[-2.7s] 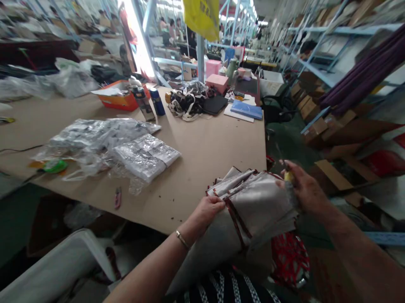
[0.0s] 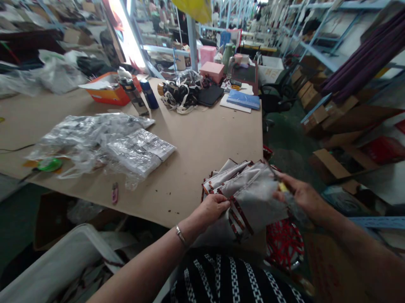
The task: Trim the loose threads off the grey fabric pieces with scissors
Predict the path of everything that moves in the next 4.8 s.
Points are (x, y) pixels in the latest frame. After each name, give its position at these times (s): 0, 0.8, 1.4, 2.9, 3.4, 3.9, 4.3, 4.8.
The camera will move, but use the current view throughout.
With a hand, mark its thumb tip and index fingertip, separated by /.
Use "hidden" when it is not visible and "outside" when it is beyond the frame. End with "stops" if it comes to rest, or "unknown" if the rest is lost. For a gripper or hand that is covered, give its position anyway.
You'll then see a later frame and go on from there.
yellow-handled scissors: (283, 189) (252, 224) (249, 225) hidden hidden hidden (258, 222) (248, 229)
grey fabric piece with red trim: (258, 202) (266, 193) (266, 194) hidden hidden (247, 189) hidden hidden
grey fabric piece with red trim: (215, 234) (217, 235) (217, 238) hidden hidden (268, 225) (260, 195) (260, 196)
right hand: (273, 191)/(270, 178) (244, 228)/(235, 224) (239, 228)/(233, 223) unknown

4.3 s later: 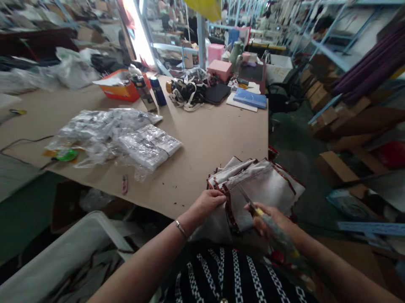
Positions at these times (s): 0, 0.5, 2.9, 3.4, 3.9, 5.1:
yellow-handled scissors: (262, 215) (252, 221) (261, 217) (259, 215) (246, 212) (252, 213)
grey fabric piece with red trim: hidden hidden (213, 227) (212, 229) (209, 231) (206, 239)
right hand: (252, 217)/(247, 207) (246, 223)/(238, 223) (253, 222)/(247, 220) (250, 221)/(250, 225) (237, 214)/(232, 210) (239, 220)/(238, 202)

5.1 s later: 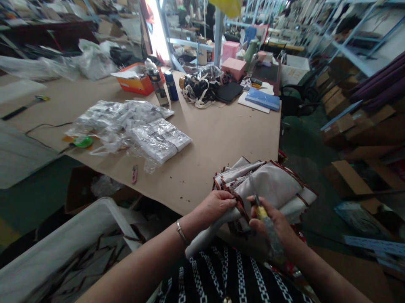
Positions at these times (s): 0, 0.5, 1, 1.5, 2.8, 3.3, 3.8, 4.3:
yellow-handled scissors: (262, 215) (293, 192) (389, 157) (272, 222) (262, 209) (263, 214) (264, 220) (264, 226)
grey fabric piece with red trim: (269, 186) (254, 181) (254, 181) hidden hidden hidden hidden hidden
grey fabric piece with red trim: (209, 236) (248, 221) (298, 208) (272, 192) (282, 189) (257, 180) hidden hidden
left hand: (239, 203)/(239, 208) (211, 241)/(212, 240) (239, 211)/(238, 218) (243, 194)/(241, 196) (246, 208)/(243, 209) unknown
right hand: (248, 221)/(247, 202) (264, 203)/(263, 179) (351, 161)/(351, 146) (265, 227)/(255, 226) (246, 216)/(244, 195) unknown

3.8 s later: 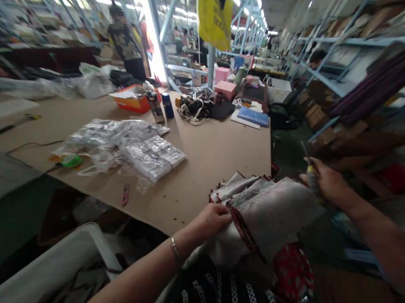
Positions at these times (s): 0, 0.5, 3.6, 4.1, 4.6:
yellow-handled scissors: (262, 243) (264, 250) (317, 176) (265, 254) (254, 242)
grey fabric piece with red trim: hidden hidden (213, 259) (221, 251) (222, 253)

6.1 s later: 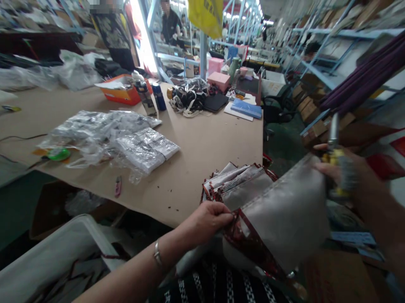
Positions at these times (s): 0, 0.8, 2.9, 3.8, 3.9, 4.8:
yellow-handled scissors: hidden (251, 221) (316, 148) (244, 219) (243, 218) (239, 224)
grey fabric piece with red trim: (288, 217) (255, 188) (244, 180) hidden hidden hidden
grey fabric piece with red trim: hidden hidden (268, 186) (250, 187) (250, 187) (246, 187)
left hand: (231, 217)/(230, 226) (224, 198)/(224, 202) (226, 209)/(227, 214) (225, 203)/(226, 206) (224, 203)/(225, 206) (222, 207)/(224, 209)

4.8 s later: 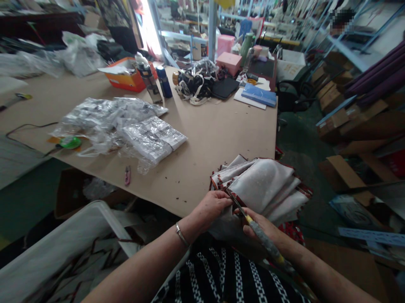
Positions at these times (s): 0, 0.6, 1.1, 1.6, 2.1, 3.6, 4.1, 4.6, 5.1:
yellow-handled scissors: (251, 222) (250, 224) (261, 225) (330, 191) (355, 156) (255, 218) (267, 205) outside (270, 227)
grey fabric piece with red trim: (227, 227) (225, 229) (225, 235) (267, 232) (296, 201) (269, 188) (250, 185) (250, 185) hidden
grey fabric piece with red trim: hidden hidden hidden hidden (222, 241) (223, 231) (237, 235) (314, 211) (273, 189)
grey fabric piece with red trim: hidden hidden hidden hidden hidden hidden hidden (222, 243) (226, 230)
left hand: (233, 203)/(236, 206) (232, 205)/(234, 208) (234, 212)/(235, 215) (216, 241)/(218, 244) (236, 213)/(235, 221) (237, 201)/(239, 206) (222, 240)/(219, 213) (229, 229)/(229, 236) (240, 196)/(238, 201)
right hand: (243, 228)/(235, 213) (241, 229)/(234, 215) (249, 233)/(244, 212) (287, 199)/(283, 172) (330, 164)/(336, 143) (248, 221)/(240, 216) (248, 214)/(244, 191) (363, 152)/(353, 137) (263, 232)/(253, 223)

